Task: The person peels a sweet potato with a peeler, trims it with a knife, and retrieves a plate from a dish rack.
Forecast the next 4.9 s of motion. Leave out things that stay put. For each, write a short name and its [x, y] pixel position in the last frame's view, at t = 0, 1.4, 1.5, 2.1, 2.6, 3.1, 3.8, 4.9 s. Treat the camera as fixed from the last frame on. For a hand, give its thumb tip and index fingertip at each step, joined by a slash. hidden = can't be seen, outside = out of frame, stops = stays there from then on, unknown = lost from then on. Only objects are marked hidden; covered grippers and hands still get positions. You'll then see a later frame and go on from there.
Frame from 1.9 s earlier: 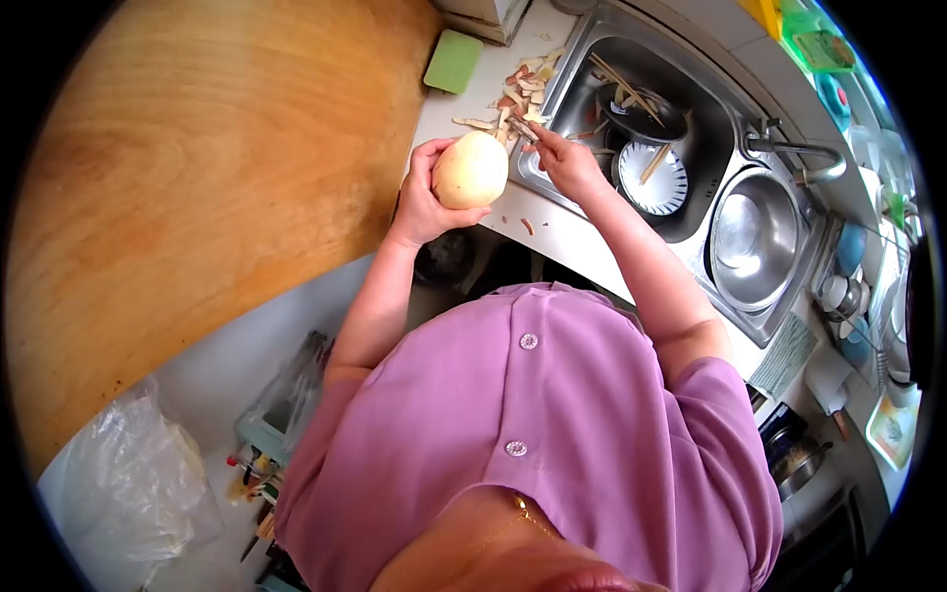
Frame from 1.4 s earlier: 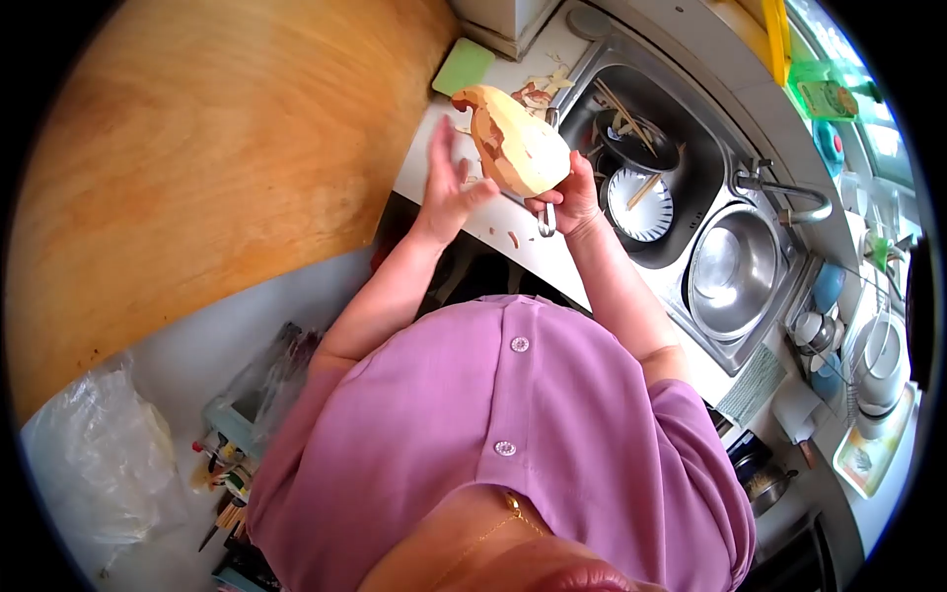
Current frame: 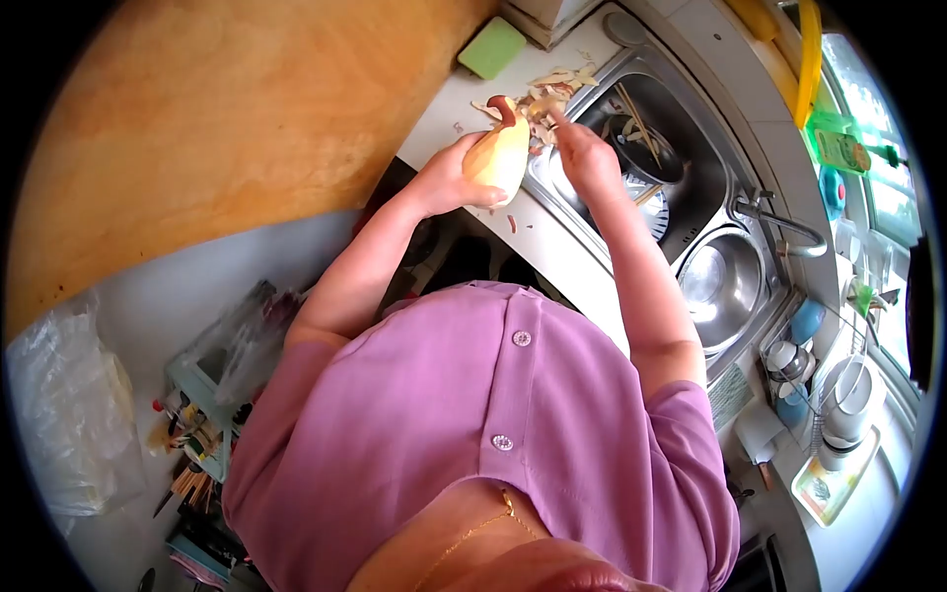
sweet potato: [499, 157] [506, 160] [512, 159] [489, 173] [501, 189] [494, 168] [504, 185] [486, 175]
metal peeler: [556, 115] [572, 101] [559, 120] [540, 151] [518, 126] [519, 151] [519, 141] [515, 113]
left hand: [503, 196]/[497, 141] [509, 208]/[495, 150] [516, 201]/[503, 136] [483, 175]/[496, 144] [483, 166]/[508, 170] [506, 191]/[487, 138] [510, 203]/[499, 151] [498, 191]/[477, 153]
right hand: [560, 138]/[548, 108] [559, 118]/[571, 91] [529, 123]/[539, 115] [560, 159]/[553, 135] [564, 155]/[527, 124] [552, 173]/[535, 144] [552, 164]/[525, 135] [529, 140]/[512, 109]

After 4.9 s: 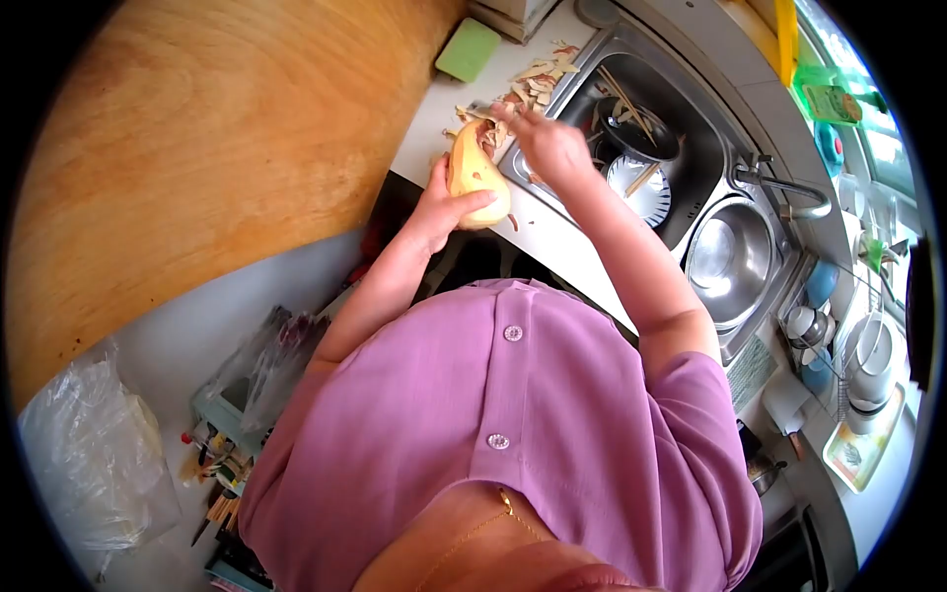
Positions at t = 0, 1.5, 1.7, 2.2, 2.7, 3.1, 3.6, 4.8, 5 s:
sweet potato: [478, 178] [638, 364] [661, 416] [596, 489] [551, 536] [561, 539] [566, 515] [549, 335] [530, 282]
metal peeler: [493, 114] [496, 169] stops
kitchen knife with wooden handle: hidden [538, 566] [538, 566] [538, 566] [541, 568] [536, 566] [600, 560] [531, 304] [496, 234]
left hand: [491, 193]/[466, 157] [657, 356]/[655, 352] [681, 416]/[672, 410] [613, 492]/[605, 486] [564, 540]/[556, 531] [570, 543]/[563, 535] [577, 518]/[577, 508] [540, 313]/[556, 292] [519, 255]/[539, 237]
right hand: [516, 137]/[494, 109] [651, 437]/[660, 424] [609, 486]/[620, 480] [445, 508]/[444, 506] [518, 565]/[521, 566] [514, 564]/[512, 564] [579, 555]/[589, 554] [598, 299]/[581, 284] [572, 245]/[551, 222]

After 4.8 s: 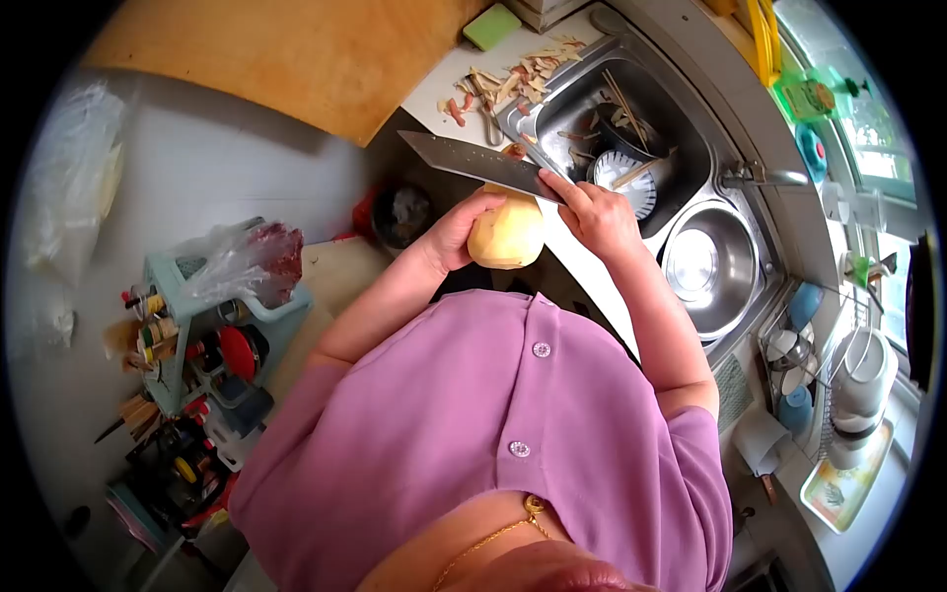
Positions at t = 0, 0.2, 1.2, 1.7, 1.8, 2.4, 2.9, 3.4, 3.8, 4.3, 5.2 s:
sweet potato: [507, 231] [497, 174] [428, 130] [459, 145] [450, 148] [433, 129] [431, 106] [446, 104] [450, 110] stops
metal peeler: [534, 151] [534, 151] [534, 151] [534, 151] [534, 151] [534, 151] [502, 94] [479, 95] [510, 75] [509, 78] [514, 69]
kitchen knife with wooden handle: [491, 166] [473, 107] [661, 227] [698, 259] [698, 258] [682, 224] stops
left hand: [500, 196]/[521, 192] [490, 140]/[513, 141] [421, 105]/[441, 113] [449, 116]/[473, 126] [438, 121]/[460, 130] [415, 107]/[442, 109] [419, 87]/[446, 96] [433, 82]/[471, 84] [437, 90]/[463, 99] [457, 95]/[468, 100] [432, 95]/[460, 106]
right hand: [562, 204]/[544, 173] [542, 151]/[525, 120] [631, 271]/[653, 267] [680, 276]/[693, 280] [680, 273]/[692, 278] [499, 115]/[506, 106] [499, 110]/[500, 107] [506, 103]/[493, 80] [531, 98]/[514, 72] [530, 104]/[517, 79] [528, 94]/[522, 71]

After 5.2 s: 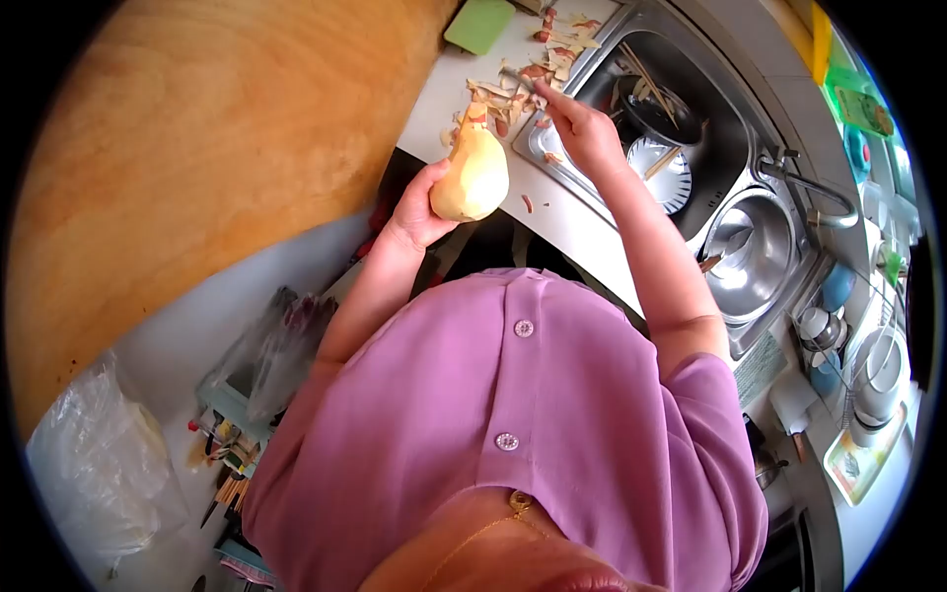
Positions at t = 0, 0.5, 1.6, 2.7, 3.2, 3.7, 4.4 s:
sweet potato: [473, 170] [480, 177] [452, 186] [483, 173] [514, 144] [514, 132] [475, 127]
metal peeler: [525, 83] [528, 96] [498, 119] [550, 61] [551, 156] [559, 111] [531, 73]
left hand: [438, 156]/[473, 156] [462, 169]/[487, 156] [398, 164]/[492, 146] [482, 171]/[486, 147] [486, 132]/[489, 107] [484, 112]/[521, 113] [466, 122]/[473, 97]
right hand: [551, 120]/[539, 91] [562, 120]/[531, 95] [539, 147]/[518, 116] [584, 95]/[563, 63] [540, 137]/[527, 127] [553, 104]/[541, 108] [552, 108]/[546, 94]

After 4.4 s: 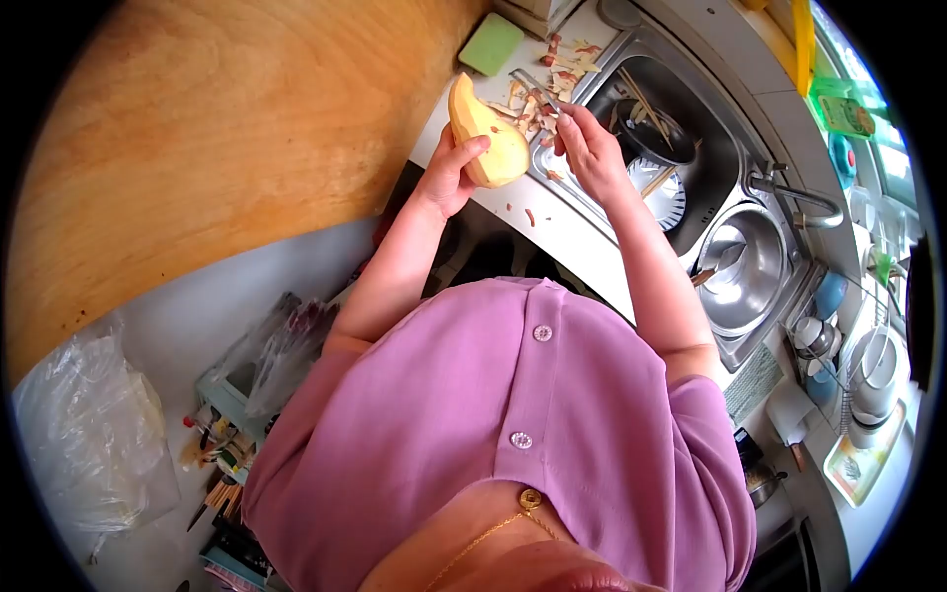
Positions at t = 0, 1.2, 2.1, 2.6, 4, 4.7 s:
sweet potato: [487, 139] [504, 133] [489, 132] [487, 133] [443, 154] [708, 185]
metal peeler: [539, 92] [511, 128] [501, 156] [491, 137] [501, 133] [527, 142]
left hand: [480, 132]/[486, 112] [526, 180]/[492, 110] [507, 176]/[462, 116] [500, 175]/[457, 117] [413, 142]/[459, 129] [723, 174]/[711, 163]
right hand: [556, 123]/[551, 112] [533, 161]/[544, 156] [535, 176]/[517, 149] [524, 161]/[508, 135] [522, 161]/[513, 136] [793, 193]/[785, 187]

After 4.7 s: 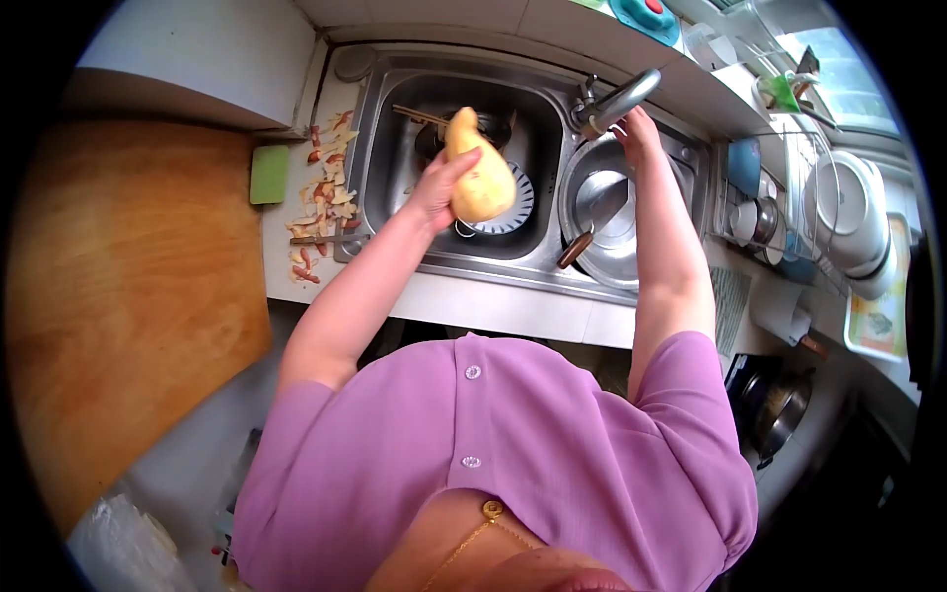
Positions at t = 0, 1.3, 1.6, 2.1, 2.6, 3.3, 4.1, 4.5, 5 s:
sweet potato: [478, 172] [534, 159] [513, 150] [542, 151] [553, 173] [478, 164] [460, 191] [502, 191] [525, 184]
kitchen knife with wooden handle: [596, 218] [596, 218] [596, 218] [596, 218] [596, 218] [559, 188] [540, 157] [509, 146] [533, 161]
left hand: [477, 153]/[477, 145] [535, 120]/[525, 110] [507, 114]/[504, 118] [529, 136]/[527, 133] [544, 136]/[557, 146] [464, 144]/[482, 143] [439, 163]/[461, 165] [495, 150]/[511, 159] [540, 156]/[540, 160]
right hand: [619, 95]/[614, 96] [555, 144]/[525, 140] [517, 143]/[519, 138] [560, 145]/[540, 143] [585, 208]/[601, 204] [573, 225]/[572, 216] [582, 230]/[578, 199] [545, 208]/[546, 180] [626, 136]/[621, 150]

